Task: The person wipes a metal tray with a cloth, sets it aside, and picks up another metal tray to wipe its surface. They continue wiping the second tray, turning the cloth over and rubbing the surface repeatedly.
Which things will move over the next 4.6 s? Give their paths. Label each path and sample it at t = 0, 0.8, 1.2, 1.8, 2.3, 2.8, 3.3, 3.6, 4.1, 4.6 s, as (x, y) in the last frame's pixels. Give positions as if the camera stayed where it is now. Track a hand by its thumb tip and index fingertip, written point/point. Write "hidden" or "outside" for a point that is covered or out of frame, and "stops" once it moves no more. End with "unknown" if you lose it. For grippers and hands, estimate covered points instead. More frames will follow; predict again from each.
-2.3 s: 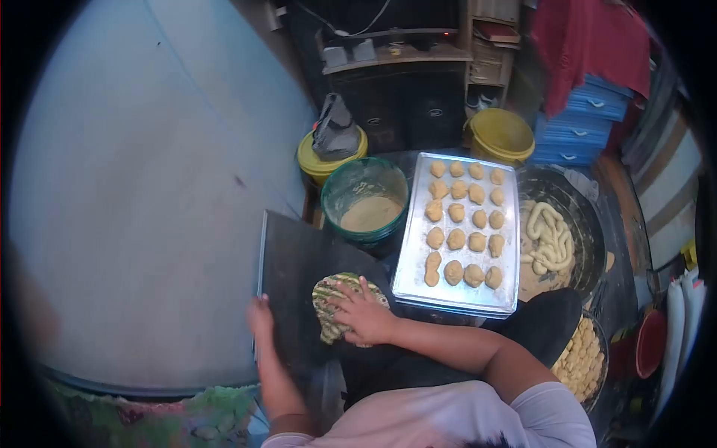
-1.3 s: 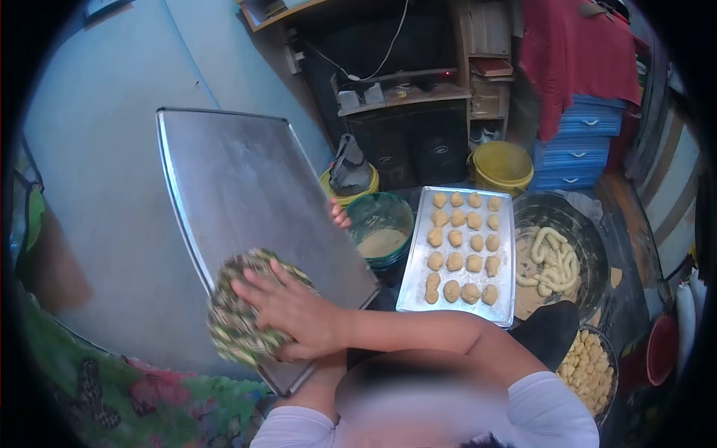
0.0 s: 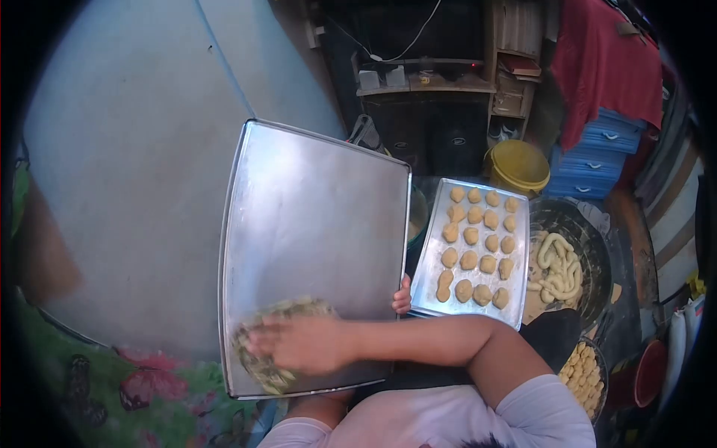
empty metal baking tray: (314, 255) (295, 273) (290, 258) (321, 264) (337, 254) (298, 255) (445, 228) (476, 244) stops
green patterned cloth: (280, 342) (341, 303) (343, 266) (320, 351) (312, 228) (399, 157) (521, 249) (534, 286) (528, 301) (460, 290)
left hand: (369, 262)/(400, 255) (353, 270)/(384, 260) (354, 258)/(367, 231) (379, 241)/(408, 241) (398, 260)/(423, 264) (372, 255)/(393, 259) (374, 209)/(379, 216) (417, 216)/(422, 219) (427, 224)/(427, 222) (431, 224)/(429, 216)
right hand: (295, 365)/(277, 354) (349, 333)/(347, 319) (356, 291)/(346, 267) (336, 375)/(324, 365) (304, 261)/(289, 210) (388, 170)/(406, 141) (528, 237)/(504, 232) (529, 279)/(539, 256) (527, 292)/(534, 269) (452, 305)/(439, 282)

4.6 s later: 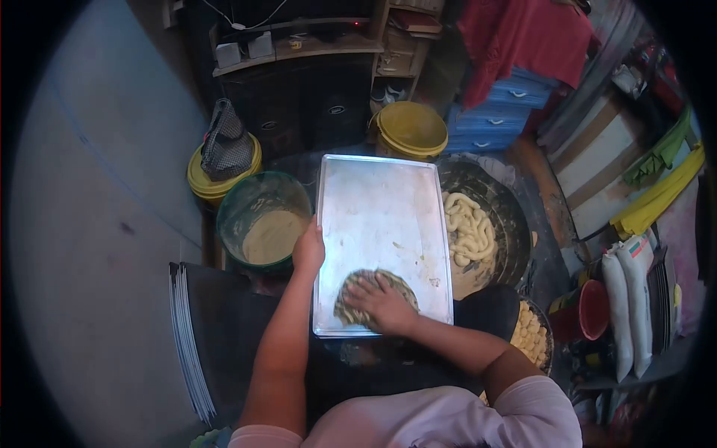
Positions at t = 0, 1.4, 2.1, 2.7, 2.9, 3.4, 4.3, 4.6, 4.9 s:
green patterned cloth: (374, 298) (346, 230) (389, 331) (366, 329) (383, 336) (357, 235) (346, 306) (356, 315) (387, 318)
right hand: (369, 317)/(347, 296) (326, 246)/(323, 219) (377, 351)/(364, 326) (358, 335)/(342, 320) (379, 341)/(362, 327) (348, 231)/(348, 225) (336, 318)/(322, 306) (364, 327)/(348, 302) (366, 344)/(360, 313)

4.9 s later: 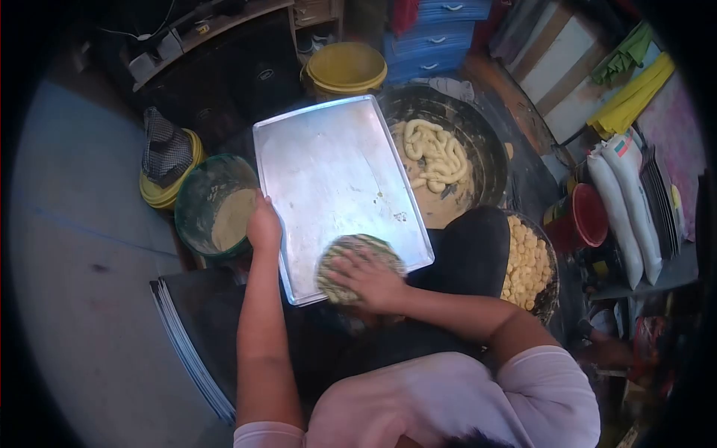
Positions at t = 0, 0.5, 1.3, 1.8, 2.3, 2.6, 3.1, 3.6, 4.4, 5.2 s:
green patterned cloth: (358, 269) (388, 171) (390, 252) (386, 224) (383, 209) (383, 245) (419, 233) (419, 232) (419, 232) (430, 226)
left hand: (267, 197)/(260, 189) (266, 195)/(259, 187) (267, 195)/(261, 187) (268, 194)/(261, 188) (268, 194)/(262, 187) (268, 195)/(261, 187) (371, 204)/(364, 196) (372, 200)/(365, 198) (364, 197)/(358, 192) (352, 235)/(343, 211)
right hand: (345, 302)/(328, 271) (367, 173)/(375, 150) (391, 266)/(372, 244) (387, 229)/(378, 208) (379, 211)/(379, 192) (379, 242)/(378, 226) (429, 217)/(413, 218) (427, 218)/(411, 217) (430, 210)/(410, 214) (456, 203)/(429, 200)

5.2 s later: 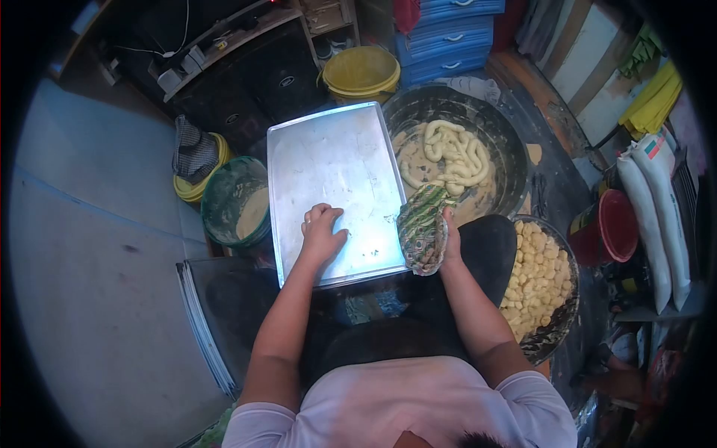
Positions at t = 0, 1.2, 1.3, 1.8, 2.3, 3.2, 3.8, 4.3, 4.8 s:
left hand: (344, 233)/(338, 210) (372, 249)/(364, 218) (371, 249)/(365, 221) (372, 250)/(364, 222) (369, 250)/(364, 225) (359, 249)/(359, 228) (374, 233)/(362, 202) (385, 212)/(372, 183) (383, 216)/(374, 180)

